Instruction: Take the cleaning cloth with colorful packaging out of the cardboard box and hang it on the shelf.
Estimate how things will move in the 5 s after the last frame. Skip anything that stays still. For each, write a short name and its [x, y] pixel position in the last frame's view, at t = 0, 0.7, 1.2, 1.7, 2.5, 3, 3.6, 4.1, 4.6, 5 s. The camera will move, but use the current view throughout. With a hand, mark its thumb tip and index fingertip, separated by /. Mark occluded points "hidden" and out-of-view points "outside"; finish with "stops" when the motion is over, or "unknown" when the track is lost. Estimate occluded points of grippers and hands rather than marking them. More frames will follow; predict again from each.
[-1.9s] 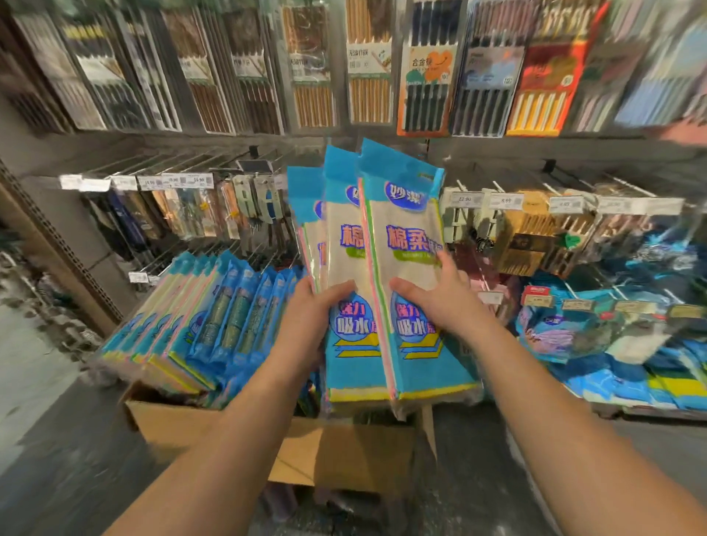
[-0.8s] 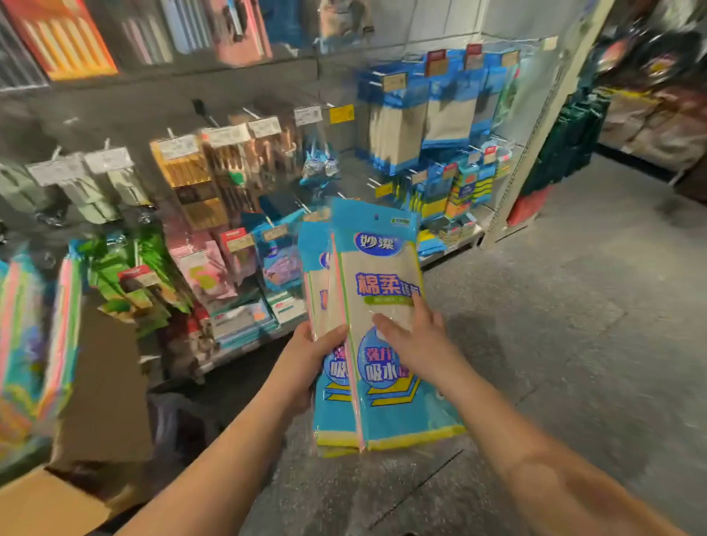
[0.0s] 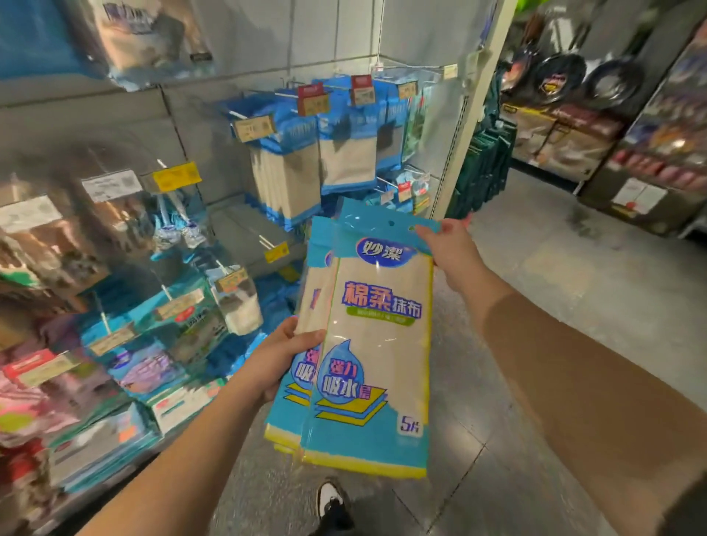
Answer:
blue cleaning cloth pack: [373, 337] [385, 194] [384, 145] [303, 157] [271, 136] [267, 135] [264, 134] [257, 137] [272, 123] [272, 123]
blue cleaning cloth pack: hidden [310, 218] [309, 234] [295, 194] [286, 149] [282, 146] [277, 146] [271, 145] [274, 152] [261, 170]
blue cleaning cloth pack: [307, 332] [328, 237] [308, 265] [290, 220] [279, 177] [277, 175] [272, 175] [265, 173] [284, 188] [282, 213]
hinged 14.90 price tag holder: [254, 128] [254, 128] [254, 128] [254, 128] [252, 117] [249, 113] [248, 114] [248, 114] [254, 130] [254, 130]
left hand: [331, 341]/[318, 327] [329, 240]/[308, 242] [295, 260]/[289, 248] [264, 206]/[269, 198] [253, 169]/[257, 157] [250, 164]/[253, 154] [248, 165]/[251, 153] [243, 163]/[246, 151] [266, 179]/[254, 174] [261, 216]/[251, 202]
right hand: [414, 225]/[431, 225] [391, 169]/[391, 171] [358, 145]/[358, 149] [294, 144]/[295, 148] [267, 136]/[262, 135] [266, 134]/[262, 133] [259, 131]/[263, 134] [256, 132]/[256, 138] [328, 145]/[323, 161] [326, 165]/[316, 165]

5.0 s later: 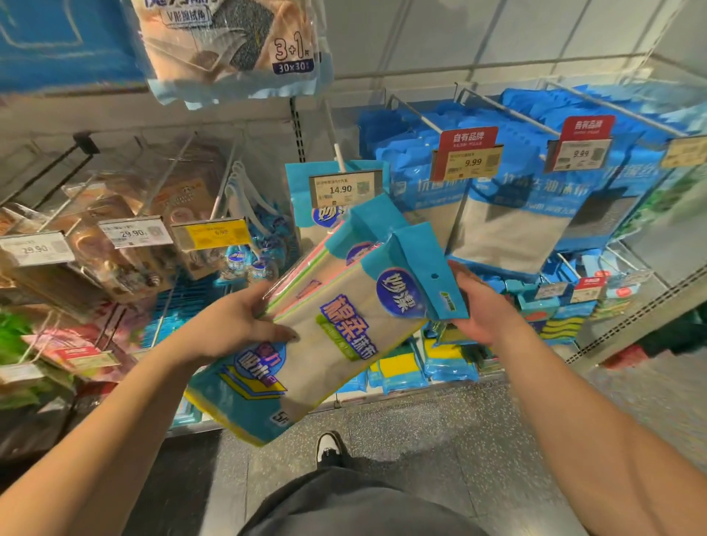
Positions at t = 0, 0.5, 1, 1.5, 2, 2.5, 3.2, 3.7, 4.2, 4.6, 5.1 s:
blue cleaning cloth pack: [326, 260] [348, 280] [383, 295] [364, 253] [345, 226] [344, 227] [339, 245] [343, 261] stops
blue cleaning cloth pack: [331, 337] [324, 363] [318, 345] [345, 278] [342, 253] [344, 248] [335, 245] [350, 241] [417, 292] [384, 280] [350, 269]
hinged 14.90 price tag holder: [347, 188] [347, 188] [347, 188] [346, 188] [346, 162] stops
left hand: [289, 341]/[292, 305] [292, 361]/[299, 301] [286, 336]/[315, 327] [303, 263]/[342, 257] [300, 238]/[336, 220] [294, 237]/[334, 218] [289, 237]/[329, 213] [297, 244]/[329, 219] [327, 235]/[329, 177] [325, 231]/[326, 175] [321, 231]/[325, 174]
right hand: [445, 267]/[429, 262] [429, 248]/[425, 248] [407, 233]/[399, 235] [388, 210]/[382, 208] [383, 180]/[386, 181] [381, 176]/[383, 193] [389, 184]/[387, 194] [449, 245]/[449, 237] [427, 239]/[422, 236] [386, 207]/[380, 204] [376, 188]/[369, 181]

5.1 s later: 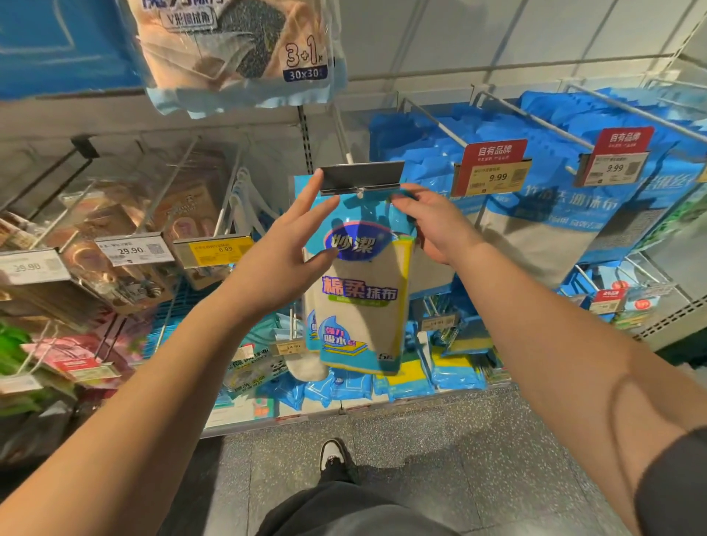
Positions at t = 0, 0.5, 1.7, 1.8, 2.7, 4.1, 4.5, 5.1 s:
blue cleaning cloth pack: [362, 287] [359, 284] [341, 229] stops
hinged 14.90 price tag holder: [361, 177] [359, 188] [359, 204] stops
left hand: [334, 251]/[339, 190] [328, 259]/[331, 219] [329, 238]/[313, 243] [326, 242]/[310, 246] outside outside outside outside

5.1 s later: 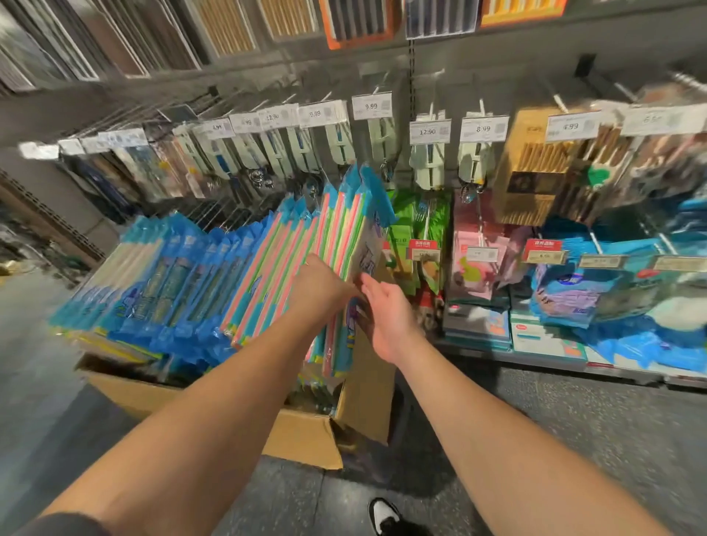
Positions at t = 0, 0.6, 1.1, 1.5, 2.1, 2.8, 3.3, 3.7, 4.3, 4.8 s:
blue cleaning cloth pack: [359, 265] [345, 262] [376, 302] [568, 430] outside outside outside outside outside outside
blue cleaning cloth pack: [323, 249] [297, 245] [436, 297] [597, 358] outside outside outside outside outside outside
blue cleaning cloth pack: [339, 254] [306, 255] [450, 308] [622, 370] outside outside outside outside outside outside
left hand: [362, 287]/[323, 269] [322, 259]/[306, 257] [352, 310]/[331, 303] [540, 450]/[482, 400] outside outside outside outside outside outside
right hand: [376, 289]/[362, 280] [355, 262]/[362, 278] [396, 292]/[386, 297] [593, 409]/[574, 387] outside outside outside outside outside outside

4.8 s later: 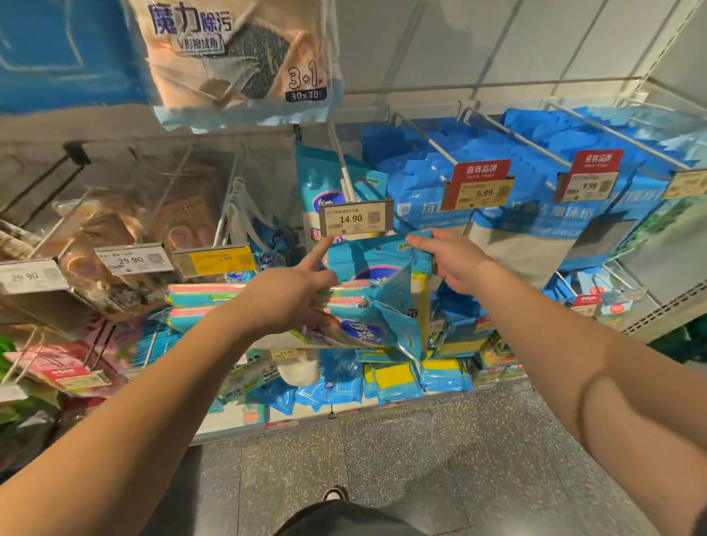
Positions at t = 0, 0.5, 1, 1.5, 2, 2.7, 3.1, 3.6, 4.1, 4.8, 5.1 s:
blue cleaning cloth pack: [387, 276] [356, 237] [347, 236] [352, 232] [350, 228] [350, 268] [350, 268] [350, 268] [350, 268] hidden hidden
blue cleaning cloth pack: [337, 292] [341, 260] [344, 258] [352, 252] [354, 254] [420, 275] [419, 313] [394, 312] [377, 291] [355, 270] [352, 271]
blue cleaning cloth pack: [315, 326] [309, 308] [313, 306] [314, 305] [320, 305] [367, 354] [349, 367] [349, 314] [354, 288] [350, 285] [345, 281]
hinged 14.90 price tag holder: [356, 219] [358, 193] [357, 191] [356, 192] [356, 192] [356, 218] [356, 218] [355, 217] [359, 193] stops
left hand: [337, 322]/[333, 285] [334, 303]/[326, 266] [335, 301]/[329, 263] [336, 300]/[328, 265] [336, 299]/[324, 263] [362, 342]/[361, 302] [352, 365]/[345, 338] [344, 309]/[354, 295] [352, 285]/[368, 273] [348, 281]/[363, 272] [341, 280]/[358, 267]
right hand: [403, 240]/[401, 242] [384, 213]/[387, 210] [386, 214]/[383, 209] [388, 203]/[391, 197] [380, 198]/[375, 213] [446, 271]/[433, 268] [442, 258]/[436, 254] [411, 248]/[405, 250] [395, 225]/[391, 226] [390, 211]/[378, 207] [380, 206]/[374, 204]

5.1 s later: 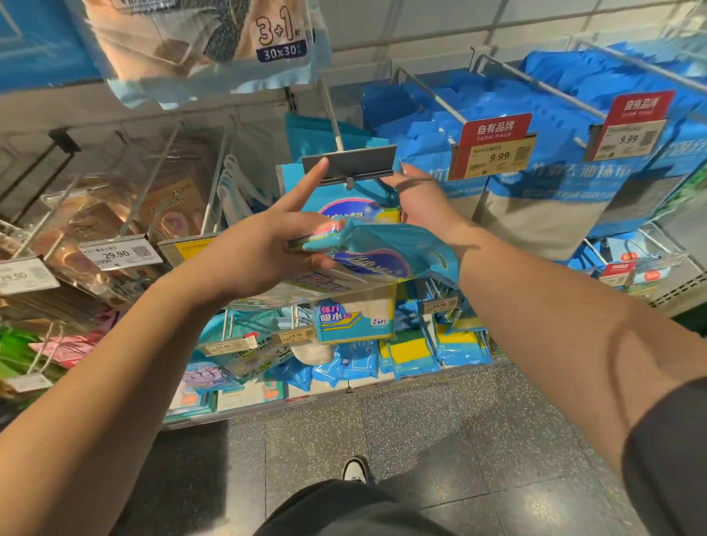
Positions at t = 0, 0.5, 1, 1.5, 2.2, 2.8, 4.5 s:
blue cleaning cloth pack: [351, 254] [347, 251] [356, 272] [356, 272] [356, 272] hidden hidden
blue cleaning cloth pack: [337, 271] [331, 275] [346, 303] [365, 294] [363, 285] [347, 271] [332, 211]
hinged 14.90 price tag holder: [349, 165] [348, 164] [349, 164] [334, 168] [349, 164] [350, 164] [354, 195]
left hand: [333, 270]/[350, 255] [320, 261]/[328, 250] [338, 263]/[355, 241] [377, 274]/[381, 221] [336, 240]/[335, 180] [338, 238]/[334, 184] [311, 239]/[305, 249]
right hand: [380, 179]/[375, 177] [382, 171]/[380, 175] [459, 281]/[454, 245] [469, 211]/[459, 202] [388, 185]/[391, 190] [381, 179]/[379, 184] [365, 238]/[378, 242]

